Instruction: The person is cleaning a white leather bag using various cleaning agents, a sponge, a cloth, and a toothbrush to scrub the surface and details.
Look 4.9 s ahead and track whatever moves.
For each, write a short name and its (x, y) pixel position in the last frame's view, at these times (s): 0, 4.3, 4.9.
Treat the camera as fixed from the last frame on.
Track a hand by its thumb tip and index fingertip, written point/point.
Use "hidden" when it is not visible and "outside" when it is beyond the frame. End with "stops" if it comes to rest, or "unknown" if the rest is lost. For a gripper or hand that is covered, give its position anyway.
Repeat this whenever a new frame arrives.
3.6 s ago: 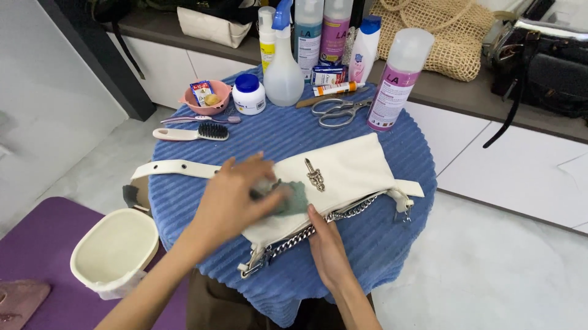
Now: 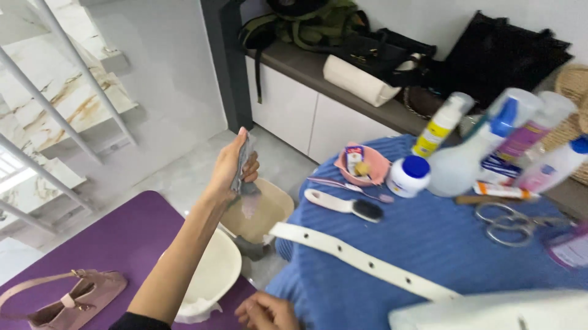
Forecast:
white leather bag: (492, 313) (492, 313) outside
pink and grey-green cloth: (244, 167) (434, 192) (434, 192)
left hand: (244, 126)/(242, 155) (527, 238)/(523, 239) outside

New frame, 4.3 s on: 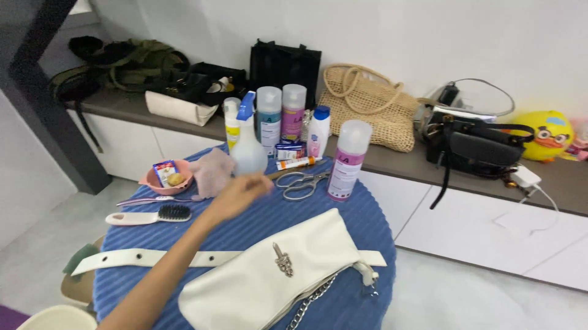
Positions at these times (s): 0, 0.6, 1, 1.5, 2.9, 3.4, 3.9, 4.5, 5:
white leather bag: (274, 270) (272, 277) (339, 215) (316, 245) (331, 261) (324, 258) (320, 263) stops
purple aerosol can: (346, 171) (346, 171) (346, 171) (346, 171) (346, 171) (346, 171) (346, 171) (359, 175) (437, 232)
translucent plastic can cap: (355, 136) (355, 136) (355, 136) (355, 136) (355, 136) (355, 136) (355, 136) (364, 135) (454, 149)
left hand: (265, 184)/(270, 187) (290, 235)/(294, 247) (307, 229)/(305, 186) (261, 235)/(234, 182) (259, 243)/(249, 218) (252, 244)/(243, 217) (329, 163)/(311, 129) (376, 158)/(342, 114) (446, 150)/(427, 125)

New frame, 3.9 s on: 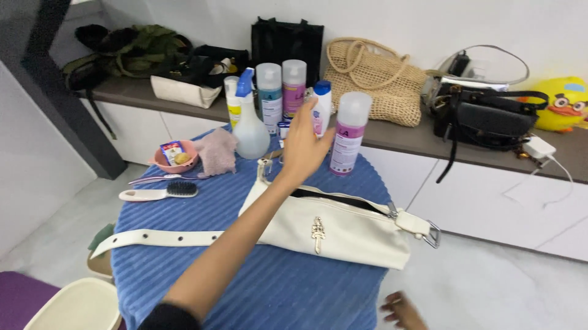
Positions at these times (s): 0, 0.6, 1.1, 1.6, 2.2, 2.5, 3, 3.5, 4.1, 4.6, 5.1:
purple aerosol can: (346, 147) (360, 143) (419, 174) (332, 245) (290, 262) (287, 268) (288, 261) (297, 263) (296, 266) (292, 266) (287, 252)
translucent plastic can cap: (354, 107) (364, 102) (431, 86) (324, 170) (200, 153) (235, 187) (244, 189) stops
purple and white toothbrush: (167, 177) (167, 177) (167, 177) (167, 177) (167, 177) (167, 177) (167, 177) (167, 177) (173, 177) (152, 175) (227, 239)
left hand: (332, 132)/(314, 99) (379, 126)/(345, 84) (432, 94)/(421, 79) (349, 178)/(349, 119) (182, 126)/(198, 123) (220, 169)/(229, 184) (232, 192)/(235, 161) (277, 193)/(277, 189) (144, 177)/(158, 172) (123, 184)/(125, 179) (208, 256)/(224, 271)
right hand: (399, 304)/(396, 297) (442, 176)/(451, 164) (383, 151)/(461, 78) (306, 228)/(363, 148) (265, 262)/(317, 200) (260, 287)/(295, 228) (251, 271)/(324, 234) (274, 272)/(320, 226) (262, 271)/(308, 237) (258, 270)/(293, 240) (259, 247)/(294, 217)

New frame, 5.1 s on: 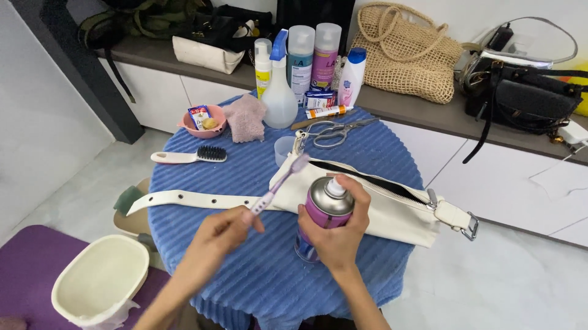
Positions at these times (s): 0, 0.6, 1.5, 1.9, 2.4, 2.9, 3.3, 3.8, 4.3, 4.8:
purple aerosol can: (324, 215) (313, 204) (312, 204) (312, 204) (312, 201) (325, 205) (426, 90) (391, 121) stops
purple and white toothbrush: (266, 199) (283, 209) (285, 213) (285, 213) (284, 216) (241, 222) (241, 211) (269, 217) (262, 203) (263, 216)
left hand: (250, 214)/(263, 229) (267, 225)/(284, 242) (278, 232)/(283, 245) (280, 232)/(281, 249) (273, 230)/(286, 245) (223, 228)/(246, 251) (224, 216)/(244, 234) (256, 218)/(281, 232) (253, 210)/(274, 213) (257, 221)/(277, 225)
right hand: (300, 208)/(339, 180) (293, 197)/(324, 181) (292, 197)/(322, 180) (292, 197)/(321, 180) (295, 197)/(323, 179) (297, 196)/(362, 165) (406, 67)/(491, 28) (372, 108)/(425, 69) (414, 75)/(439, 73) (320, 179)/(344, 179)

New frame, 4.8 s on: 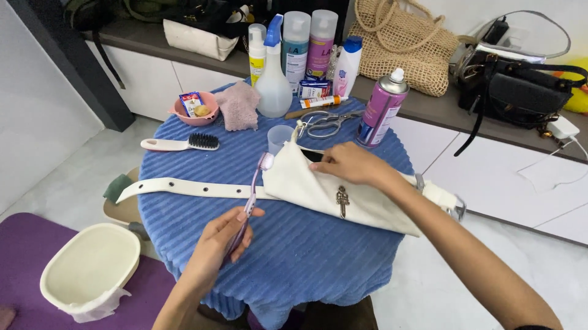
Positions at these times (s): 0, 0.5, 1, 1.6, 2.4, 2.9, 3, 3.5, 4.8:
white leather bag: (342, 192) (341, 176) (322, 200) stops
purple and white toothbrush: (250, 205) (282, 210) (297, 199) (291, 193) (291, 195) (290, 195) (290, 195) (288, 195) (283, 188)
left hand: (244, 211)/(266, 215) (270, 225)/(285, 213) (286, 216)/(289, 195) (272, 211)/(278, 190) (272, 213)/(277, 192) (271, 213)/(276, 192) (271, 213)/(276, 192) (269, 211)/(275, 192) (266, 203)/(274, 185)
right hand: (310, 168)/(334, 169) (346, 154)/(348, 162) (345, 161)/(324, 163) (341, 166)/(325, 165) (343, 167)/(328, 166) stops

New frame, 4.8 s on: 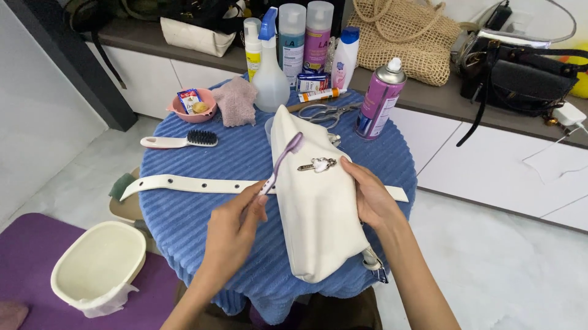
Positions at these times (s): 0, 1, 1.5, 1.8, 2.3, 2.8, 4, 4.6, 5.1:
white leather bag: (318, 194) (349, 191) (351, 191) (353, 191) (343, 193) (346, 202) (344, 204) (341, 203) (337, 200)
pink and grey-green cloth: (236, 101) (236, 101) (236, 101) (233, 98) (302, 137) (321, 155) (327, 160) (332, 157) (327, 149)
purple and white toothbrush: (271, 182) (177, 124) (182, 133) stops
left hand: (260, 198)/(269, 180) (169, 130)/(173, 127) (185, 107)/(181, 107) (217, 90)/(211, 92) (296, 140)/(291, 144) (331, 189)/(324, 189) (338, 178)/(325, 167) (333, 174)/(337, 157) (329, 163)/(328, 146)
right hand: (340, 160)/(325, 164) (366, 130)/(348, 160) (371, 132)/(346, 160) (373, 132)/(349, 158) (358, 143)/(338, 156) (362, 148)/(343, 158) (363, 149)/(343, 160) (364, 149)/(345, 159) (359, 145)/(340, 157)

